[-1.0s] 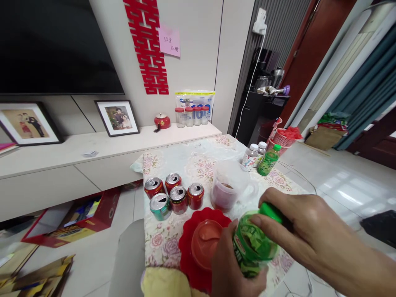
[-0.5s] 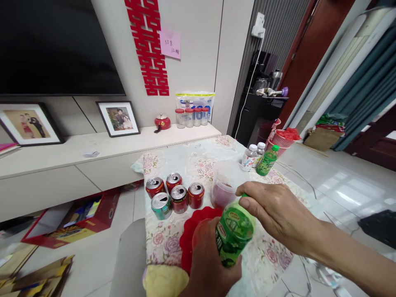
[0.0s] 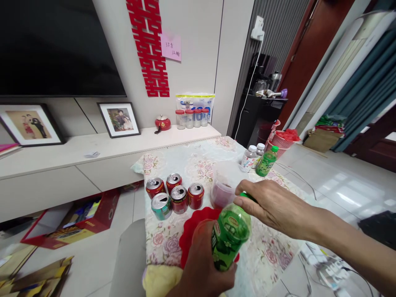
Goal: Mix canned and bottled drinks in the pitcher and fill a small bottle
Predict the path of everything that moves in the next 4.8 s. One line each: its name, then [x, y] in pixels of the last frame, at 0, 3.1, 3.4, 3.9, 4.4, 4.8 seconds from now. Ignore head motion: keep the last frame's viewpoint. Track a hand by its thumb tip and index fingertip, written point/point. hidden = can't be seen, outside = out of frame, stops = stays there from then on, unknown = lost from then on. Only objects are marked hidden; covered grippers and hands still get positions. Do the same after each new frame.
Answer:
green tea bottle: [230, 235] [220, 232] [221, 234] [208, 218] [196, 177] [198, 170]
green bottle cap: [246, 197] [245, 205] [252, 208] [272, 183] [267, 220] [265, 221]
right hand: [234, 198]/[241, 205] [247, 209]/[236, 209] [253, 215]/[239, 207] [276, 181]/[266, 172] [269, 217]/[266, 215] [268, 218]/[265, 215]

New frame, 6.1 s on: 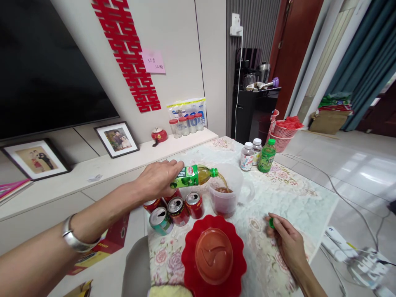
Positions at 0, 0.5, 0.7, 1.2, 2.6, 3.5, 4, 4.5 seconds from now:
green tea bottle: [191, 176] [190, 175] [189, 175] [189, 174] [199, 164] [205, 166] [205, 164] [210, 220]
green bottle cap: [272, 223] [272, 223] [272, 223] [271, 223] [271, 223] [271, 222] [272, 223] [267, 208]
left hand: [171, 189]/[179, 177] [170, 187]/[177, 176] [168, 187]/[178, 176] [169, 185]/[178, 174] [191, 155]/[203, 161] [205, 159]/[216, 160] [185, 163]/[199, 154] [199, 248]/[207, 220]
right hand: [273, 219]/[270, 215] [273, 219]/[270, 216] [273, 219]/[270, 215] [273, 219]/[269, 215] [273, 219]/[269, 215] [273, 220]/[270, 215] [273, 219]/[270, 215] [264, 218]/[260, 201]

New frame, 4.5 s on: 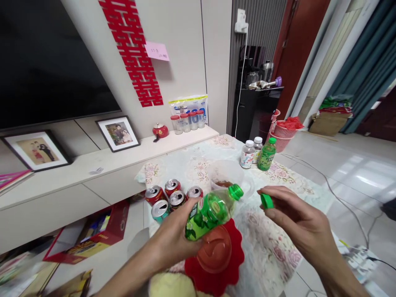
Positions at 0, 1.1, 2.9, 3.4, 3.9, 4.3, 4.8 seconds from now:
green tea bottle: [210, 214] [213, 232] [182, 175] stops
green tea bottle: [266, 155] [266, 155] [266, 155] [271, 160] [276, 166] [260, 252] [227, 253]
green bottle cap: [267, 201] [236, 212] [182, 161] stops
green bottle cap: [272, 140] [272, 140] [272, 140] [279, 144] [287, 149] [268, 224] [241, 218]
left hand: [201, 237]/[209, 212] [196, 252]/[207, 220] [186, 249]/[185, 237] unknown
right hand: [264, 210]/[261, 194] [237, 221]/[227, 211] [187, 157]/[188, 150] unknown

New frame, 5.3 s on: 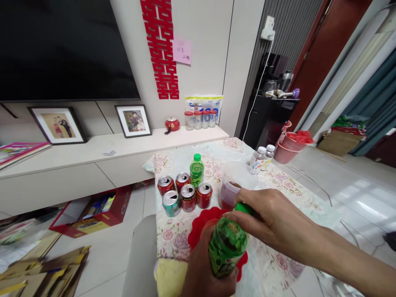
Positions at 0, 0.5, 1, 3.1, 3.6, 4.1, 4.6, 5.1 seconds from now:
green tea bottle: [228, 243] [226, 240] [226, 241] [213, 173] [217, 171] stops
green bottle cap: [244, 209] [239, 204] [239, 211] hidden [277, 216] stops
left hand: [228, 264]/[223, 230] [224, 262]/[223, 232] [224, 267]/[223, 227] [190, 185]/[194, 174] [190, 181]/[197, 174] unknown
right hand: [230, 212]/[247, 218] [231, 209]/[238, 216] [237, 216]/[228, 218] unknown

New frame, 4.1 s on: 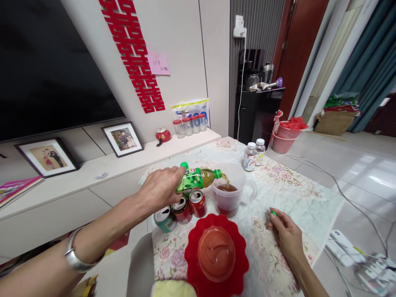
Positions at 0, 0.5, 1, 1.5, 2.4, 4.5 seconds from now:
green tea bottle: [195, 179] [195, 178] [195, 178] [194, 177] [198, 172] [207, 174]

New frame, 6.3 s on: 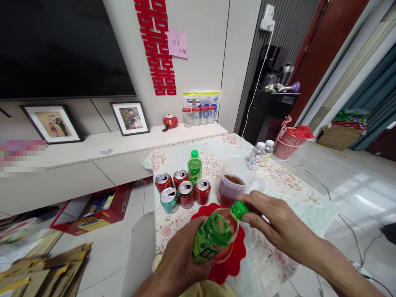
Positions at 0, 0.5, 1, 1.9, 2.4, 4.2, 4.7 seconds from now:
green tea bottle: [215, 234] [217, 233] [216, 232] [213, 147] [209, 173] stops
green bottle cap: [240, 209] [238, 209] [235, 207] [225, 130] [211, 156] stops
small white-capped drink bottle: [256, 156] [256, 156] [256, 156] [256, 156] [256, 156] hidden [240, 232]
left hand: [209, 258]/[214, 226] [206, 258]/[211, 222] [207, 256]/[212, 223] [189, 238]/[186, 221] [191, 240]/[188, 222] [193, 241]/[192, 224] [244, 254]/[220, 214]
right hand: [241, 211]/[238, 208] [238, 209]/[236, 214] [237, 205]/[236, 206] [222, 133]/[224, 130] [209, 161]/[210, 156] unknown

